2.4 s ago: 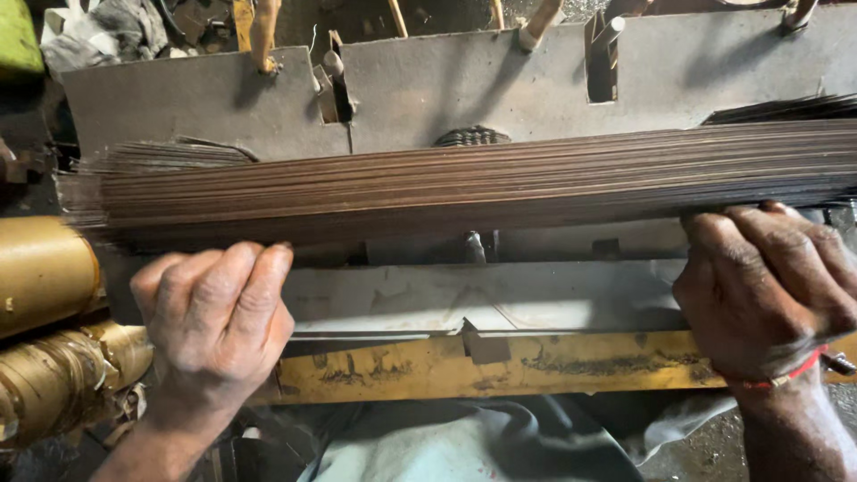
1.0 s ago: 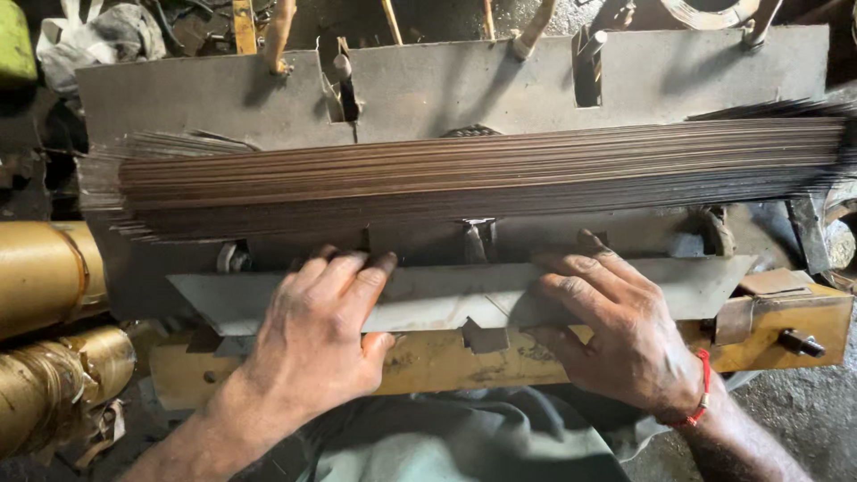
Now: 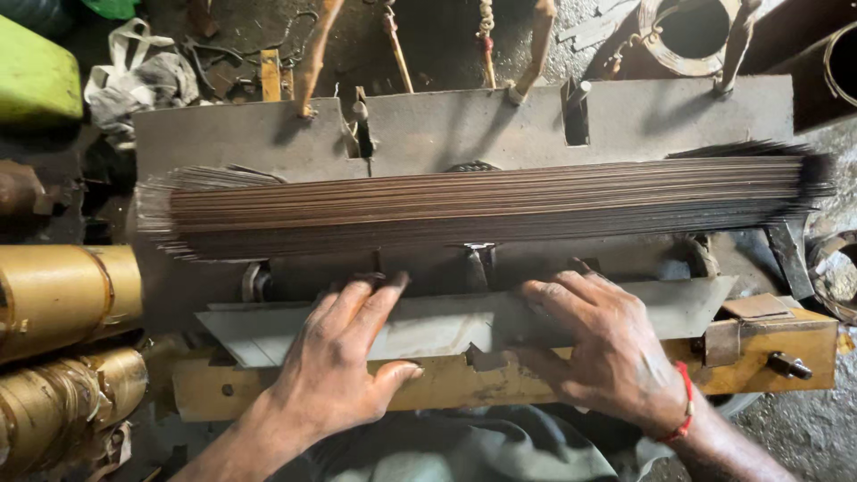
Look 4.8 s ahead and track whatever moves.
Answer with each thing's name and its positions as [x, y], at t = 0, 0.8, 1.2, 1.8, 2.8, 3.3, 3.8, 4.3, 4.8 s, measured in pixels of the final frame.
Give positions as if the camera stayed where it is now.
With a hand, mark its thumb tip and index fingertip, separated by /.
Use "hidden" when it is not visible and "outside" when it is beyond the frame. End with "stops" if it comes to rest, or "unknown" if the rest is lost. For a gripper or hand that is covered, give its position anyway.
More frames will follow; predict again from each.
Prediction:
long grey steel lamination strip: hidden hidden [476, 330] [491, 327] [411, 323] [332, 256] [343, 256] [381, 268] [421, 254]
stack of grey steel laminations: [469, 324] [475, 327] [478, 331] [487, 330] hidden hidden hidden [463, 331] [463, 331]
left hand: [406, 370]/[395, 284] [417, 375]/[405, 298] [429, 384]/[407, 294] [467, 366]/[438, 301] [220, 332]/[181, 318] [246, 318]/[131, 278] [241, 321]/[148, 276] [181, 275]/[167, 247] [196, 267]/[177, 260]
right hand: [517, 355]/[525, 288] [502, 353]/[519, 303] [503, 355]/[505, 285] [512, 347]/[503, 287] [419, 326]/[371, 286] [309, 258]/[287, 239] [282, 258]/[246, 241] [475, 270]/[462, 252] [578, 233]/[570, 242]

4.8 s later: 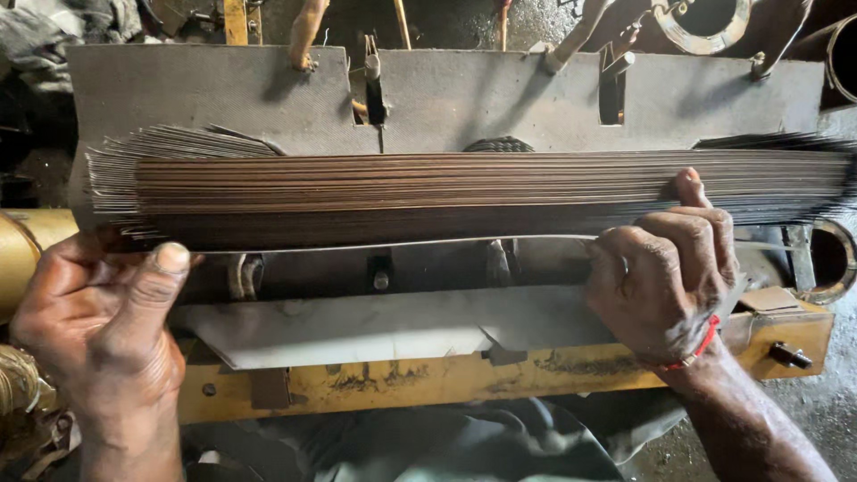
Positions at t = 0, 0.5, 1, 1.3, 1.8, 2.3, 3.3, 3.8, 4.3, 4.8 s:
notched grey steel lamination strip: hidden hidden hidden hidden hidden hidden [489, 310] [490, 314] [527, 332] [497, 349]
stack of grey steel laminations: [475, 321] [475, 321] [475, 321] [475, 321] [475, 321] [475, 321] [485, 309] [485, 313] [522, 333] [509, 321]
left hand: [172, 252]/[145, 243] [225, 264]/[205, 252] [232, 249]/[242, 254] [236, 254]/[249, 255] [241, 252]/[261, 246] [232, 264]/[256, 242] [429, 374]/[414, 282] [416, 363]/[420, 284] [473, 426]/[457, 280] [472, 396]/[454, 322]
right hand: [614, 222]/[611, 234] [621, 248]/[595, 234] [603, 238]/[574, 237] [582, 248]/[575, 245] [619, 248]/[593, 245] [671, 242]/[641, 235] [570, 344]/[566, 286] [568, 353]/[569, 285] [624, 376]/[639, 320] [558, 378]/[560, 335]

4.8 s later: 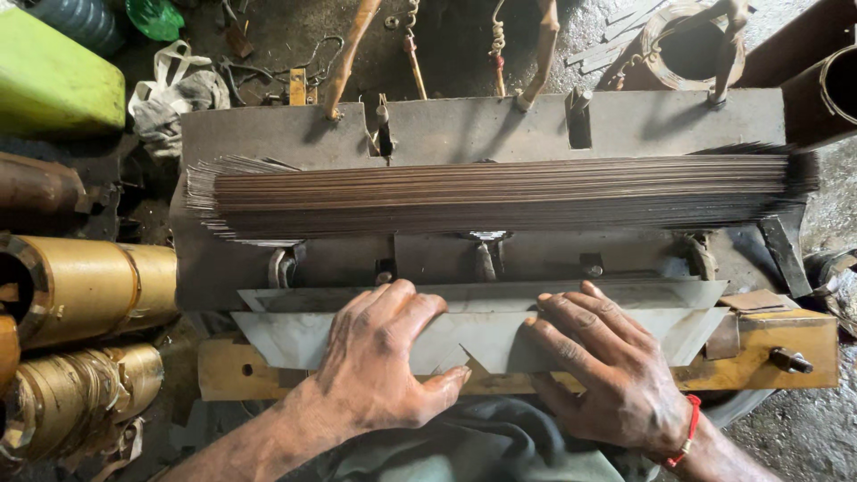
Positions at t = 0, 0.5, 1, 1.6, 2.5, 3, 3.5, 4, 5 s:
notched grey steel lamination strip: [479, 336] [485, 395] [466, 398] [468, 384] [470, 390] [478, 388] [472, 414] [522, 269] [565, 249]
notched grey steel lamination strip: hidden hidden hidden hidden hidden [448, 427] [505, 425] stops
left hand: [456, 375]/[441, 310] [453, 439]/[436, 360] [450, 430]/[436, 368] [450, 412]/[444, 352] [407, 410]/[456, 336] [414, 417]/[425, 383] [422, 448]/[437, 407] [401, 294]/[432, 257] [664, 251]/[684, 222]
right hand: [540, 369]/[533, 322] [545, 430]/[549, 379] [493, 421]/[496, 382] [487, 414]/[492, 377] [494, 439]/[504, 365] [551, 409]/[550, 373] [585, 413]/[573, 409] [782, 273]/[792, 258] [722, 304]/[736, 255]

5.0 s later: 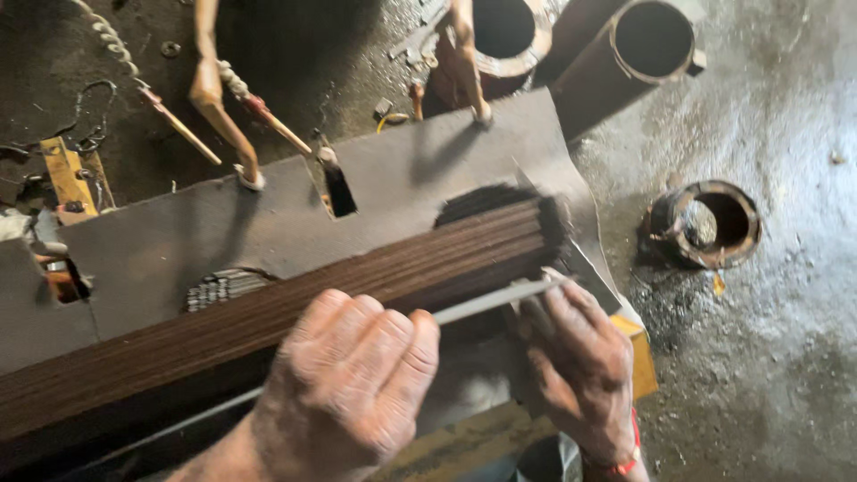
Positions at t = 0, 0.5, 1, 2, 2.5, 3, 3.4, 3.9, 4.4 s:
notched grey steel lamination strip: [321, 364] [323, 367] [361, 388] [337, 339] [355, 338] [338, 338] [308, 361] [265, 383] [257, 358]
left hand: [414, 353]/[423, 314] [415, 362]/[416, 334] [413, 368]/[396, 372] [384, 319]/[380, 321] [382, 335]/[378, 339] [423, 309]/[428, 303] [442, 330]/[450, 289] [160, 429]/[162, 414] [121, 404]/[126, 426]
right hand: [533, 343]/[530, 290] [518, 334]/[540, 280] [498, 313]/[528, 284] [498, 301]/[521, 280] [497, 323]/[516, 285] [509, 327]/[510, 292] [536, 307]/[533, 279] [521, 304]/[522, 309] [554, 271]/[550, 266]

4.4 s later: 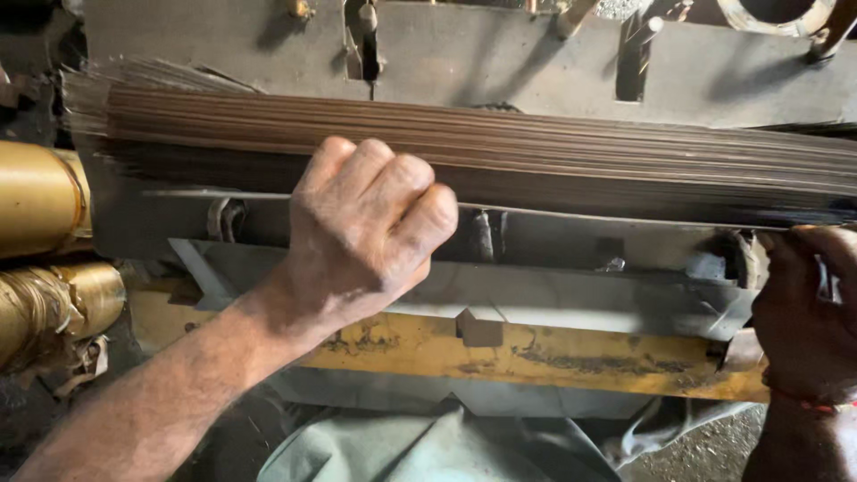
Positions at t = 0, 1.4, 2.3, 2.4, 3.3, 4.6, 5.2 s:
notched grey steel lamination strip: [475, 209] [466, 206] [466, 212] [465, 212] [461, 202] [375, 194] [375, 199]
left hand: [423, 183]/[433, 202] [433, 189]/[430, 218] [349, 224]/[353, 214] [292, 216]/[290, 207] [223, 206]/[235, 199] [209, 235]/[65, 182] [230, 244]/[97, 190]
right hand: [788, 254]/[789, 246] [773, 257]/[775, 238] [763, 255]/[768, 251] [757, 262]/[765, 251] [713, 248]/[742, 258] [355, 212]/[357, 212] [361, 215]/[368, 220]

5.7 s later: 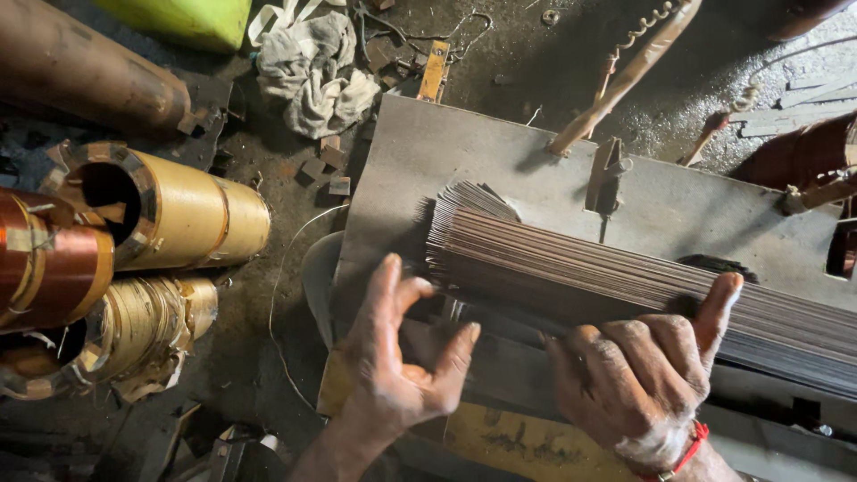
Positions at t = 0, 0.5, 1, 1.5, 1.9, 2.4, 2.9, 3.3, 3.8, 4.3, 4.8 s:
notched grey steel lamination strip: [643, 348] [650, 350] [642, 359] [646, 354] [655, 350] [689, 355] [691, 359] [703, 358] [714, 357] hidden hidden
left hand: [469, 329]/[388, 267] [445, 302]/[393, 257] [432, 305]/[398, 260] [435, 299]/[386, 259] [429, 298]/[371, 253] [423, 295]/[370, 260] [423, 293]/[379, 277] [504, 340]/[515, 324] [505, 354]/[510, 324] outside outside
right hand: [565, 331]/[574, 332] [566, 333]/[575, 343] [562, 333]/[578, 345] [569, 335]/[572, 334] [578, 325]/[576, 340] [739, 396]/[743, 396] [841, 415]/[829, 399] outside outside outside outside

